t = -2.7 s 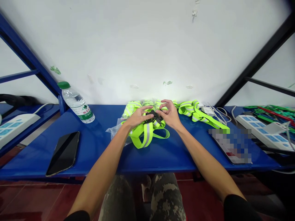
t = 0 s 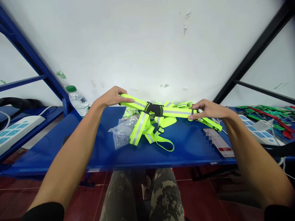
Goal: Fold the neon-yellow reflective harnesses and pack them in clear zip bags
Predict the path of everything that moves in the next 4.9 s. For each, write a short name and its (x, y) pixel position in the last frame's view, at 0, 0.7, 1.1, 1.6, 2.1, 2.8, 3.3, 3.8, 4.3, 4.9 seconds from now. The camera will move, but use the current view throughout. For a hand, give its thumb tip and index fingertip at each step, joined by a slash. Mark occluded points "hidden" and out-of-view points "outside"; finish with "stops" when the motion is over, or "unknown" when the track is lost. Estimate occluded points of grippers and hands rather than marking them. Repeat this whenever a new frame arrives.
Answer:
neon-yellow reflective harness: (152, 119) (157, 106) (158, 111) (159, 112) (156, 115) (159, 115) (158, 117) (159, 116) (154, 118) (159, 126)
left hand: (133, 102)/(124, 103) (133, 96)/(125, 94) (133, 95)/(126, 95) (135, 102)/(127, 98) (134, 104)/(126, 99) (135, 106)/(127, 100) (133, 103)/(125, 99) (135, 104)/(126, 100) (132, 97)/(122, 96) (157, 100)/(149, 90)
right hand: (189, 118)/(194, 117) (190, 101)/(191, 98) (191, 106)/(189, 101) (193, 107)/(186, 97) (185, 108)/(183, 105) (193, 104)/(195, 102) (190, 110)/(191, 107) (186, 112)/(188, 113) (188, 117)/(190, 120) (148, 115)/(152, 112)

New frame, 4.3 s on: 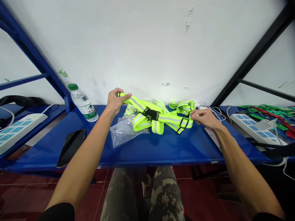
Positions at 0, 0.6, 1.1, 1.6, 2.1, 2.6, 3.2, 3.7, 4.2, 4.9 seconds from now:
neon-yellow reflective harness: (155, 117) (160, 125) (167, 116) (171, 114) (172, 111) (182, 47) (166, 123) (162, 124) (170, 126) (165, 121)
left hand: (133, 95)/(123, 94) (158, 99)/(150, 89) (169, 116)/(159, 105) (158, 114)/(159, 104) (140, 106)/(143, 105) (135, 3)/(134, 25) (151, 133)/(148, 122) (153, 98)/(152, 99) (180, 122)/(174, 109) (169, 138)/(170, 138)
right hand: (189, 116)/(191, 119) (149, 114)/(153, 111) (169, 88)/(168, 88) (187, 87)/(185, 86) (209, 88)/(204, 93) (243, 38)/(239, 35) (185, 127)/(187, 125) (185, 137)/(185, 134) (198, 127)/(195, 128) (182, 136)/(176, 132)

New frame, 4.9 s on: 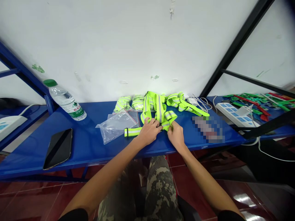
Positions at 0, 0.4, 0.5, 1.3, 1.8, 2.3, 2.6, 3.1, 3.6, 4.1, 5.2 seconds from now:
left hand: (159, 130)/(161, 130) (162, 132)/(158, 122) (161, 131)/(159, 126) (155, 129)/(154, 128) (153, 128)/(155, 125) (152, 128)/(154, 125) (151, 129)/(153, 125) (151, 131)/(144, 123) (130, 137)/(132, 129) (148, 123)/(145, 111) (153, 134)/(151, 128)
right hand: (171, 127)/(166, 124) (168, 130)/(164, 122) (167, 130)/(164, 122) (158, 131)/(157, 128) (159, 130)/(154, 126) (156, 132)/(154, 127) (155, 132)/(154, 127) (155, 132)/(154, 126) (155, 132)/(154, 127) (152, 133)/(151, 128) (159, 133)/(157, 134)

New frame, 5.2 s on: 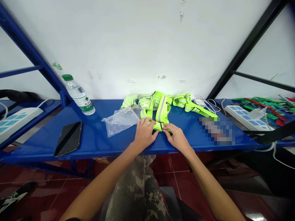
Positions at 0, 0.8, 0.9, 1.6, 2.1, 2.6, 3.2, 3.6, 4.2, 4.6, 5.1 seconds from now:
left hand: (159, 130)/(157, 124) (159, 130)/(157, 126) (160, 130)/(158, 126) (161, 126)/(157, 121) (156, 117)/(154, 124) (156, 119)/(155, 120) (158, 120)/(158, 119) (158, 119)/(158, 118) (155, 117)/(154, 119) (155, 113)/(153, 114) (157, 114)/(155, 115)
right hand: (165, 130)/(162, 131) (162, 135)/(159, 126) (162, 135)/(159, 125) (163, 127)/(158, 123) (159, 124)/(157, 122) (161, 122)/(160, 125) (163, 121)/(161, 121) (157, 134)/(156, 126) (158, 123)/(158, 126) (159, 117)/(159, 122) (158, 116)/(158, 119)

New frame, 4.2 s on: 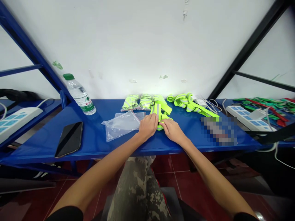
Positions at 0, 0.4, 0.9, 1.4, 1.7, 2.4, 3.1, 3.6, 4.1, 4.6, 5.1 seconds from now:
neon-yellow reflective harness: (159, 115) (160, 115) (158, 117) (159, 118) (159, 119) (159, 118) (156, 124) (156, 123) (157, 123) (156, 122) (155, 120)
left hand: (157, 117)/(156, 119) (157, 113)/(155, 114) (160, 114)/(157, 115) (159, 118)/(158, 117) (158, 119)/(159, 115) (158, 112)/(156, 113) (155, 112)/(154, 110) (153, 113)/(153, 112) (155, 111)/(157, 103) (152, 108)/(153, 105) (144, 124)/(140, 124)
right hand: (160, 123)/(160, 126) (162, 117)/(162, 122) (160, 116)/(160, 119) (161, 122)/(162, 124) (158, 133)/(158, 123) (160, 118)/(161, 121) (155, 124)/(156, 114) (153, 130)/(155, 116) (152, 130)/(154, 113) (151, 129)/(151, 118) (152, 126)/(153, 115)

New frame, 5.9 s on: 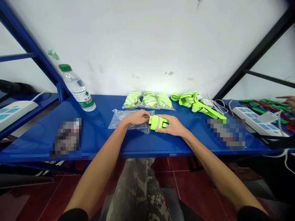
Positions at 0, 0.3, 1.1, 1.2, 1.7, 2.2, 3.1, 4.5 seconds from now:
neon-yellow reflective harness: (159, 123) (157, 124) (159, 121) (159, 122) (159, 121) (158, 122) (159, 121) (160, 116)
clear zip bag: (129, 120) (128, 120) (130, 118) (130, 118) (132, 116) stops
left hand: (149, 120)/(150, 123) (149, 119)/(148, 122) (154, 119)/(153, 120) (154, 118)/(153, 119) (156, 116)/(155, 117) (157, 116)/(155, 117) (156, 114)/(155, 115) (157, 123)/(158, 113)
right hand: (156, 131)/(155, 116) (156, 132)/(152, 118) (154, 130)/(156, 115) (155, 132)/(156, 116) (156, 127)/(155, 116) (154, 128)/(156, 117) (156, 127)/(156, 114) (158, 122)/(158, 110)

